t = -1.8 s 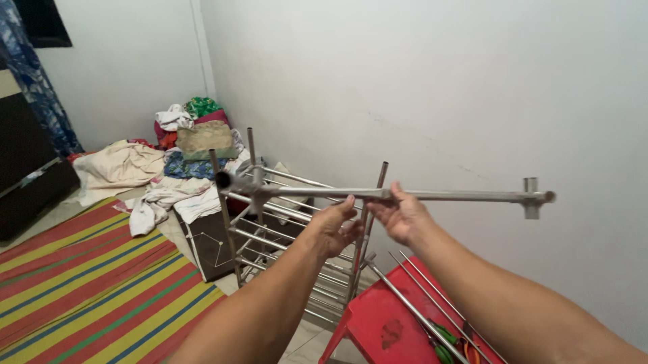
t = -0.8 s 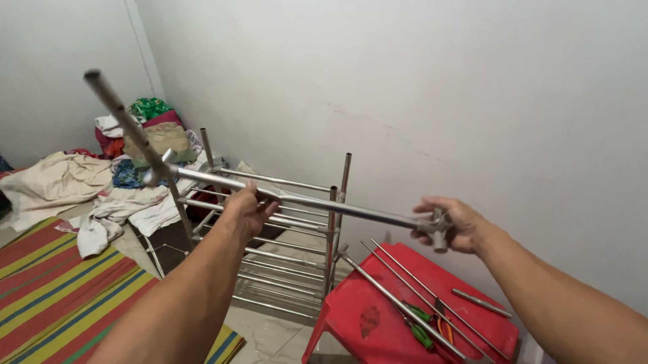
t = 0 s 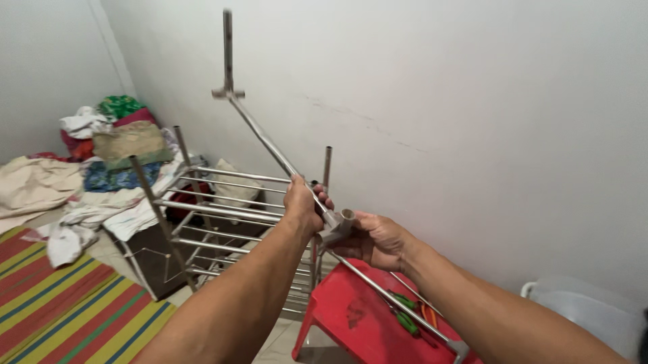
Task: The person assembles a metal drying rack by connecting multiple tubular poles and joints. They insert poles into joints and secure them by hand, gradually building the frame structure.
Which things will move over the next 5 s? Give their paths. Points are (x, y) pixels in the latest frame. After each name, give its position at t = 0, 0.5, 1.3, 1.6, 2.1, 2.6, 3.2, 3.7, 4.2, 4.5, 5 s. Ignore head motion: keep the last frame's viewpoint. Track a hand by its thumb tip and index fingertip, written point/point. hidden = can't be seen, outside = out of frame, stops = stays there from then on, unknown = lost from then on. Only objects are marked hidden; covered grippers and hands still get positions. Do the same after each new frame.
long steel pole with grey end joints: (271, 150) (336, 105) (376, 133) (372, 142) (354, 165) (349, 182) (344, 185) (344, 164) (337, 139) (332, 133) (304, 122)
short steel tube with two holes: (456, 283) (456, 283) (456, 283) (456, 283) (456, 283) (456, 283) (455, 288) (438, 256) (442, 215) (447, 220) (414, 220)
left hand: (291, 176)/(314, 184) (375, 173)/(381, 182) (421, 208)/(417, 203) (409, 213)/(406, 206) (390, 226)/(386, 221) (385, 243)/(380, 237) (379, 243)/(375, 237) (382, 230)/(378, 224) (390, 215)/(385, 208) (387, 214)/(381, 208) (359, 204)/(352, 197)
right hand: (346, 216)/(329, 216) (422, 238)/(406, 245) (482, 259)/(476, 265) (468, 275)/(464, 279) (452, 285)/(448, 288) (440, 296)/(441, 288) (447, 296)/(446, 292) (431, 268)/(433, 260) (423, 228)/(424, 218) (421, 229)/(420, 218) (389, 219)/(387, 208)

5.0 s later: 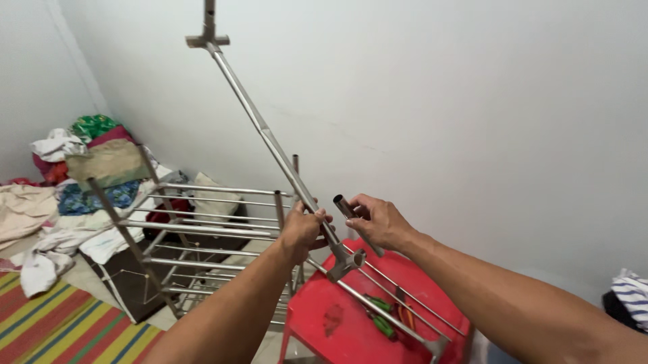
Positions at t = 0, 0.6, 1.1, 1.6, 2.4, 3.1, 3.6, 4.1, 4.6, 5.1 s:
long steel pole with grey end joints: (266, 132) (240, 120) (249, 140) (252, 155) (258, 159) (258, 145) (266, 152) (247, 167) (230, 175) (221, 176)
short steel tube with two holes: (357, 222) (316, 216) (293, 196) (272, 200) (283, 209) (293, 218) (294, 216) (304, 196) (293, 190) (287, 191)
left hand: (323, 209)/(318, 203) (274, 181)/(274, 187) (274, 176)/(283, 189) (269, 176)/(292, 196) (282, 183)/(303, 207) (287, 197)/(292, 206) (282, 197)/(300, 210) (257, 203)/(278, 207) (243, 208)/(262, 210) (237, 211)/(256, 213)
right hand: (349, 222)/(348, 212) (315, 215)/(316, 203) (302, 206)/(284, 192) (295, 219)/(269, 220) (306, 222)/(288, 218) (300, 203)/(293, 217) (297, 214)/(291, 218) (308, 195)/(304, 198) (304, 187)/(291, 189) (290, 192)/(289, 186)

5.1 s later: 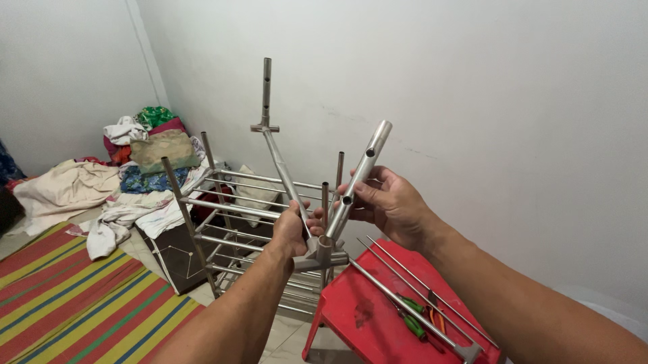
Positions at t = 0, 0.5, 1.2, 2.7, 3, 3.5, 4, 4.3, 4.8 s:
long steel pole with grey end joints: (279, 168) (219, 152) (213, 135) (271, 177) (279, 183) (270, 171) (227, 118) (225, 83) (226, 57)
short steel tube with two holes: (359, 179) (374, 181) (390, 185) (386, 150) (385, 146) (387, 148) (403, 197) (407, 197) (416, 205)
left hand: (291, 201)/(307, 204) (275, 198)/(284, 198) (280, 187)/(286, 187) (289, 190)/(303, 196) (293, 194)/(309, 198) (288, 186)/(305, 191) (277, 173)/(288, 170) (283, 162)/(293, 159) (299, 157)/(303, 152)
right hand: (358, 182)/(354, 177) (366, 187)/(373, 180) (372, 195)/(375, 190) (347, 181)/(349, 185) (346, 174)/(346, 181) (347, 183)/(347, 185) (346, 223)/(353, 220) (355, 221)/(361, 218) (368, 220)/(369, 220)

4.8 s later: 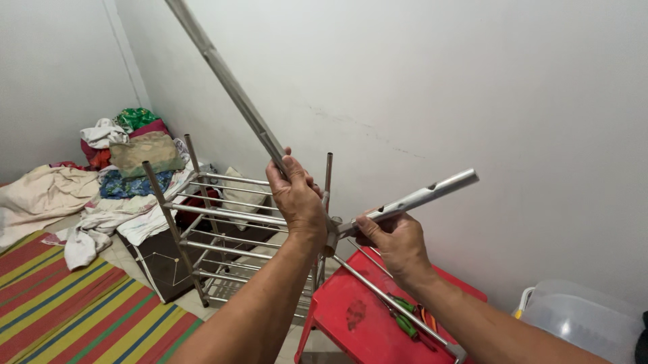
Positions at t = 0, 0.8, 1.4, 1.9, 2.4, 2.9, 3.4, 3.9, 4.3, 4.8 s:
long steel pole with grey end joints: (209, 53) (253, 67) (293, 71) (343, 57) (328, 25) (326, 23) (341, 28) (351, 26) (362, 31) (362, 28)
short steel tube with two holes: (409, 202) (361, 243) (349, 277) (351, 219) (348, 249) (345, 258) (352, 252) (359, 254) (362, 242) (351, 242)
left hand: (288, 156)/(292, 151) (284, 154)/(308, 161) (308, 166)/(331, 173) (317, 212)/(335, 237) (330, 215)/(345, 219) (333, 223)/(349, 223) (340, 222)/(353, 220) (338, 219)/(357, 220) (348, 217)/(361, 218) (345, 215)/(353, 218)
right hand: (360, 219)/(361, 219) (344, 230)/(347, 222) (322, 232)/(312, 235) (327, 197)/(325, 200) (335, 142)/(325, 168) (346, 127)/(330, 169) (355, 130)/(338, 171) (362, 130)/(344, 169) (368, 127)/(349, 166) (367, 128)/(347, 166)

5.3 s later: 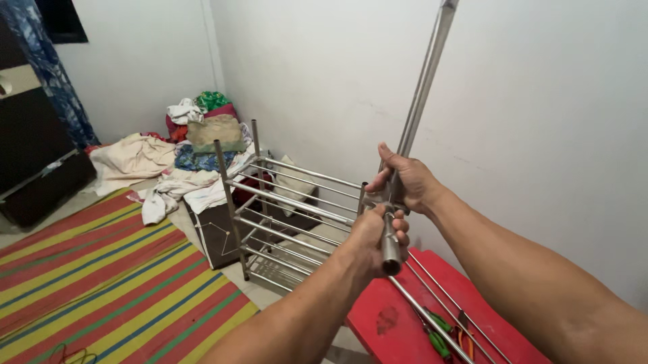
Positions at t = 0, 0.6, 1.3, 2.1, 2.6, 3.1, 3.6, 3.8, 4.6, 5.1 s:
long steel pole with grey end joints: (446, 12) (455, 27) (463, 19) (467, 38) (462, 30) (456, 20) (467, 3) (448, 15) (459, 14) (466, 20)
short steel tube with two holes: (390, 243) (405, 245) (404, 240) (409, 237) (407, 241) (398, 244) (400, 228) (403, 229) (400, 236) (396, 239)
left hand: (384, 206)/(398, 212) (396, 215)/(404, 216) (394, 207)/(412, 213) (403, 220)/(410, 216) (401, 221)/(410, 220) (395, 216)/(407, 220) (399, 202)/(409, 201) (401, 205)/(407, 207) (396, 207)/(407, 212) (391, 209)/(401, 214)
right hand: (385, 141)/(388, 168) (379, 162)/(395, 172) (385, 159)/(402, 169) (388, 165)/(404, 174) (388, 165)/(403, 174) (387, 166)/(401, 174) (376, 173)/(383, 190) (379, 184)/(381, 201) stops

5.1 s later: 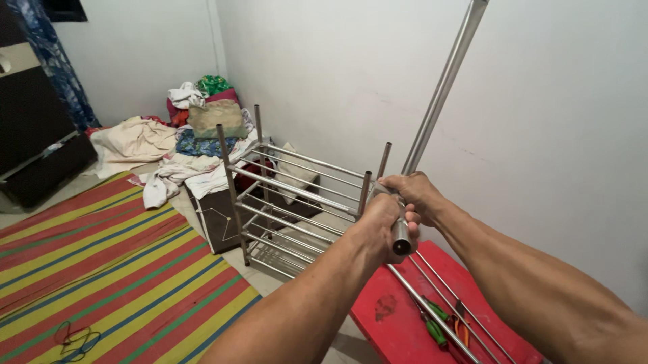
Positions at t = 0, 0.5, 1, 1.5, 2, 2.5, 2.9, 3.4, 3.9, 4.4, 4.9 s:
long steel pole with grey end joints: (478, 8) (503, 26) (480, 15) (452, 39) (434, 50) (431, 53) (436, 63) (429, 74) (335, 115) (309, 158) (311, 168)
short steel tube with two holes: (400, 232) (408, 223) (420, 222) (428, 213) (425, 227) (417, 237) (415, 249) (401, 241) (440, 290) (456, 267) (469, 274)
left hand: (396, 201)/(406, 206) (395, 197)/(402, 188) (392, 195)/(419, 199) (388, 207)/(416, 223) (410, 207)/(424, 219) (412, 212)/(420, 224) (408, 222)/(421, 234) (405, 221)/(403, 244) (390, 152)/(386, 156) (365, 167)/(373, 173) (369, 176)/(366, 179)
right hand: (382, 179)/(389, 195) (406, 149)/(383, 183) (396, 150)/(382, 187) (398, 158)/(391, 200) (391, 171)/(391, 211) (394, 174)/(391, 207) (404, 171)/(395, 202) (418, 181)/(415, 202) (413, 190)/(422, 217) (490, 188)/(461, 209) (471, 224)/(457, 239)

